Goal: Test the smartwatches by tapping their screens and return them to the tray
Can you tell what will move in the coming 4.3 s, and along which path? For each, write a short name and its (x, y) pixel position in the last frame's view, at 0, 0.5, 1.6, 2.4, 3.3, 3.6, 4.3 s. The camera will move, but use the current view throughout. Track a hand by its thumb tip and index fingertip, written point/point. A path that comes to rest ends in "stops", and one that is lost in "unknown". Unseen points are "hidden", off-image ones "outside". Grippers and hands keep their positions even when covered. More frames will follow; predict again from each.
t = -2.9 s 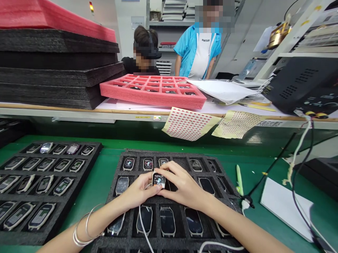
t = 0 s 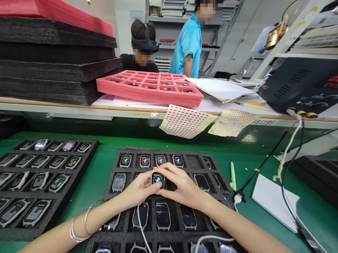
black charging dock with white cable: (155, 181) (156, 181) (161, 183) (157, 193) (158, 196) (159, 196) (157, 192)
silver smartwatch: (157, 180) (158, 181) (193, 162) stops
silver smartwatch with yellow sticker: (202, 182) (202, 182) (203, 186) (161, 192) (161, 195) (162, 196) (160, 191)
left hand: (165, 182)/(167, 176) (163, 183)/(166, 174) (169, 194)/(168, 187) (170, 206)/(169, 191) (169, 199)/(166, 200) (170, 204)/(167, 200) (162, 190)/(170, 202)
right hand: (156, 191)/(153, 171) (157, 190)/(154, 171) (205, 192)/(199, 180) (161, 202)/(155, 185) (161, 205)/(157, 187) (163, 203)/(159, 186) (165, 187)/(157, 179)

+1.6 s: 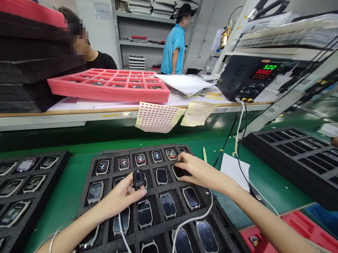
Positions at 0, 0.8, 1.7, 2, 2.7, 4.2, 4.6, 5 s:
black charging dock with white cable: (139, 179) (135, 190) (135, 193) (136, 192) (133, 189) hidden hidden hidden
silver smartwatch with yellow sticker: (179, 171) (139, 188) (138, 191) (139, 191) (136, 188) (137, 190) (136, 191) (138, 196)
left hand: (146, 188)/(146, 181) (146, 199)/(147, 184) (145, 193)/(144, 194) (146, 197)/(145, 194) (137, 186)/(146, 195) (144, 194)/(144, 191) (143, 194)/(147, 192) (143, 201)/(148, 198)
right hand: (181, 177)/(175, 167) (139, 197)/(132, 182) (138, 201)/(133, 184) (141, 198)/(134, 182) (140, 183)/(133, 176) (138, 196)/(134, 178) (141, 194)/(131, 180) (143, 196)/(132, 186)

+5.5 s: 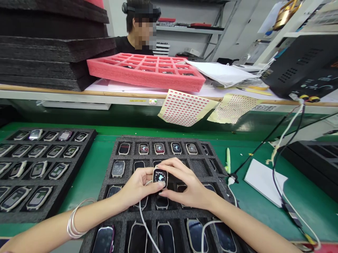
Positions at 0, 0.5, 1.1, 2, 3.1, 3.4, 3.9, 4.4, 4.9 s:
black charging dock with white cable: hidden (157, 170) (156, 177) hidden (160, 181) (157, 182) hidden hidden hidden
silver smartwatch with yellow sticker: (160, 179) (168, 172) (159, 177) (162, 191) (203, 166) (202, 167) (202, 168) stops
silver smartwatch: (183, 167) (183, 167) (183, 167) (183, 167) (183, 167) (183, 170) (191, 189) (162, 194) (149, 180)
left hand: (168, 184)/(167, 180) (170, 192)/(166, 179) (166, 182)/(167, 179) (168, 198)/(171, 196) (167, 200)/(164, 192) (165, 201)/(163, 190) unknown
right hand: (162, 192)/(157, 167) (166, 180)/(166, 165) (160, 183)/(157, 167) (172, 191)/(161, 180) (201, 172)/(196, 159) (187, 174)/(182, 165) (171, 186)/(170, 168) (156, 196)/(151, 176) (154, 187)/(148, 171)

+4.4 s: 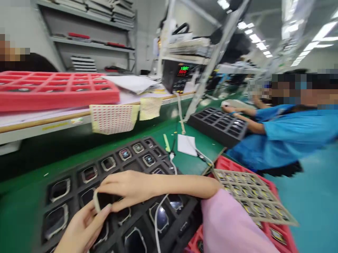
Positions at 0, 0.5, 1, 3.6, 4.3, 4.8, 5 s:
silver smartwatch: (104, 201) (101, 194) (100, 199) (132, 165) stops
silver smartwatch: (103, 178) (103, 178) (103, 178) (105, 201) (99, 200) stops
left hand: (116, 211)/(114, 204) (108, 196)/(111, 187) (104, 199)/(110, 193) (152, 171)/(151, 168) (106, 199)/(107, 200) (105, 203)/(109, 197) (104, 203)/(110, 196)
right hand: (107, 207)/(96, 192) (104, 201)/(91, 190) (102, 205)/(88, 194) (107, 211)/(97, 192) (106, 206)/(89, 195) (103, 216)/(91, 195) (102, 215)/(90, 194)

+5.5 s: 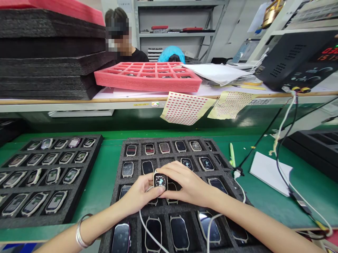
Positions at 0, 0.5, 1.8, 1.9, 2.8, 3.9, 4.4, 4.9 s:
black charging dock with white cable: hidden (155, 182) hidden hidden hidden (130, 180) (122, 189) (111, 182)
silver smartwatch: (161, 181) (167, 167) (166, 163) stops
silver smartwatch: (147, 167) (147, 167) (138, 177) (135, 179) (135, 188) (141, 172) (140, 168) (140, 164)
left hand: (166, 188)/(167, 185) (167, 207)/(164, 186) (144, 183)/(147, 174) (141, 181)/(145, 176) (141, 192)/(146, 182) (141, 197)/(141, 178) (129, 195)/(131, 191) (121, 194)/(123, 181)
right hand: (162, 196)/(157, 175) (166, 178)/(162, 161) (140, 186)/(131, 174) (137, 186)/(130, 173) (136, 198)/(129, 180) (141, 180)/(135, 164) (128, 171)/(125, 167) (121, 176)/(112, 167)

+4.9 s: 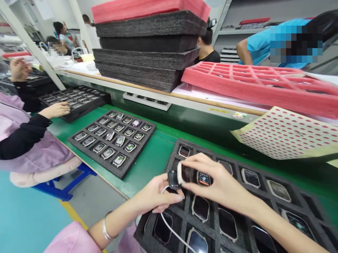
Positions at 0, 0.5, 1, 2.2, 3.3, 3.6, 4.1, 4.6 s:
silver smartwatch with yellow sticker: (186, 174) (177, 190) (178, 195) (185, 193) (181, 197) (183, 203) (183, 201) (183, 197)
left hand: (184, 199)/(182, 185) (187, 196)/(184, 192) (186, 200)/(186, 199) (180, 190)/(184, 207) (185, 202)/(186, 202) (187, 205)/(188, 214) (186, 205)/(188, 210) (190, 211)/(190, 195)
right hand: (185, 180)/(179, 167) (180, 200)/(172, 181) (179, 204)/(172, 185) (184, 201)/(178, 182) (184, 212)/(175, 185) (188, 207)/(175, 190) (189, 206)/(177, 190) (185, 208)/(178, 187)

